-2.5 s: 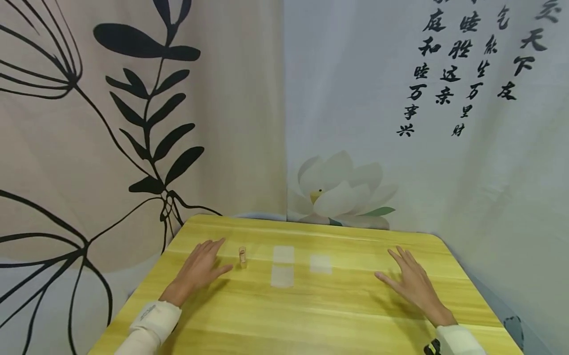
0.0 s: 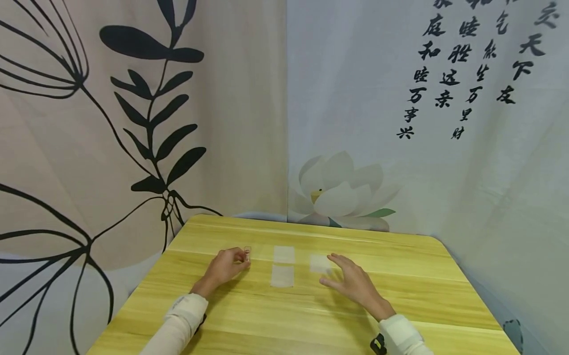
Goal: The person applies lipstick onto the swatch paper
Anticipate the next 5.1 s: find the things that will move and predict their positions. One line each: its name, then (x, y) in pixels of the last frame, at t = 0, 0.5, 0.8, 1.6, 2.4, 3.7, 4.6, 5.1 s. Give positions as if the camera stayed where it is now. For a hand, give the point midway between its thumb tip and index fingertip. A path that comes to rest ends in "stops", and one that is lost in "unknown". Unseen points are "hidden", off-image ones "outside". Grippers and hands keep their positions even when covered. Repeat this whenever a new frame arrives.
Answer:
red lipstick in metallic tube: (247, 257) (269, 251) (283, 252) (295, 256) (298, 259) (295, 258) (288, 256) (285, 255)
clear lipstick cap: (248, 251) (272, 247) (287, 247) (302, 256) (305, 258) (306, 258) (366, 255) (384, 270)
left hand: (244, 261) (266, 254) (279, 255) (293, 261) (296, 262) (293, 262) (283, 260) (281, 259)
right hand: (318, 267) (307, 262) (301, 255) (297, 256) (300, 257) (303, 256) (360, 253) (375, 271)

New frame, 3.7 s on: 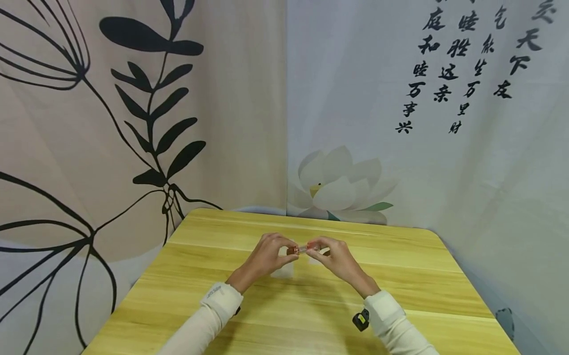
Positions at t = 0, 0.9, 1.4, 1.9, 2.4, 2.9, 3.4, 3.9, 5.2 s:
red lipstick in metallic tube: (295, 250) (288, 248) (285, 247) (288, 245) (288, 245) (302, 238) (304, 240) (307, 240) (307, 244)
clear lipstick cap: (306, 249) (365, 247) (383, 262) (382, 267) stops
left hand: (293, 255) (283, 252) (281, 251) (283, 249) (284, 249) (298, 243) (301, 246) (301, 249) (301, 253)
right hand: (303, 249) (359, 246) (373, 263) (372, 269) (370, 265) (322, 241) (300, 243) stops

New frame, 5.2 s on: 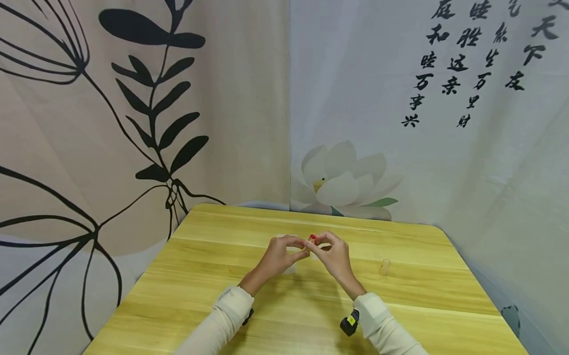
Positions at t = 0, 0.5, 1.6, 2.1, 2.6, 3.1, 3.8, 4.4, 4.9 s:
red lipstick in metallic tube: (310, 241) (310, 240) (308, 239) (285, 230) (279, 230) (278, 231) stops
left hand: (304, 249) (303, 250) (299, 247) (278, 233) (271, 231) stops
right hand: (304, 243) (302, 244) (300, 243) (299, 247) (296, 238) (288, 239) stops

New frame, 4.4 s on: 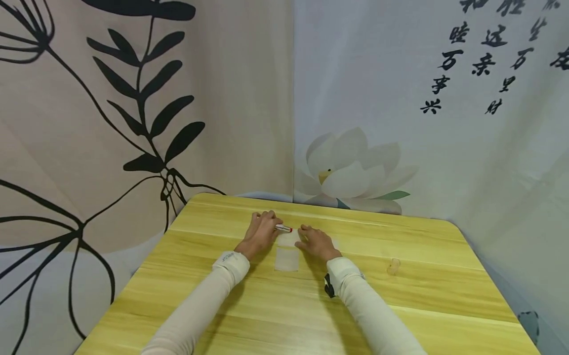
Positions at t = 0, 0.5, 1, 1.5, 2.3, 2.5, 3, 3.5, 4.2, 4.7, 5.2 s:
red lipstick in metallic tube: (283, 228) (283, 230) (281, 232) (282, 235) (280, 240) (280, 241) (279, 235) (278, 229) (300, 232) (318, 233) (322, 236)
left hand: (277, 227) (275, 229) (275, 233) (275, 235) (272, 240) (272, 240) (270, 236) (269, 229) (292, 232) (309, 233) (314, 235)
right hand: (292, 236) (291, 238) (293, 241) (294, 242) (293, 242) (292, 241) (291, 239) (295, 230) (332, 244) stops

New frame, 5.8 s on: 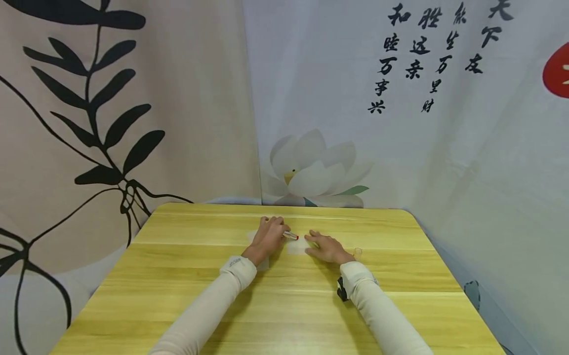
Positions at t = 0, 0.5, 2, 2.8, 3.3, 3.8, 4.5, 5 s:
red lipstick in metallic tube: (290, 235) (291, 237) (290, 243) (290, 247) (291, 248) (286, 236) (251, 239) (246, 245)
left hand: (282, 235) (282, 236) (281, 241) (282, 244) (282, 248) (277, 237) (243, 240) (238, 246)
right hand: (301, 242) (301, 242) (301, 242) (301, 242) (301, 242) (301, 242) (297, 239) (265, 249)

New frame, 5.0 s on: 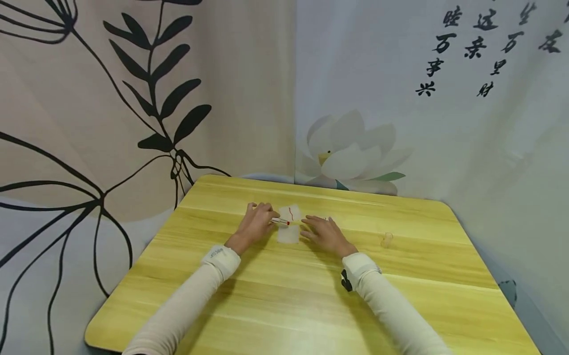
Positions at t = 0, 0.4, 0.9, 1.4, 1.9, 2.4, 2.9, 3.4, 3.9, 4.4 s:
red lipstick in metallic tube: (280, 221) (282, 223) (281, 224) (281, 226) (280, 229) (280, 232) (280, 234) stops
left hand: (272, 221) (274, 223) (273, 224) (273, 225) (272, 228) (271, 232) (271, 233) (270, 235) stops
right hand: (297, 226) (289, 233) stops

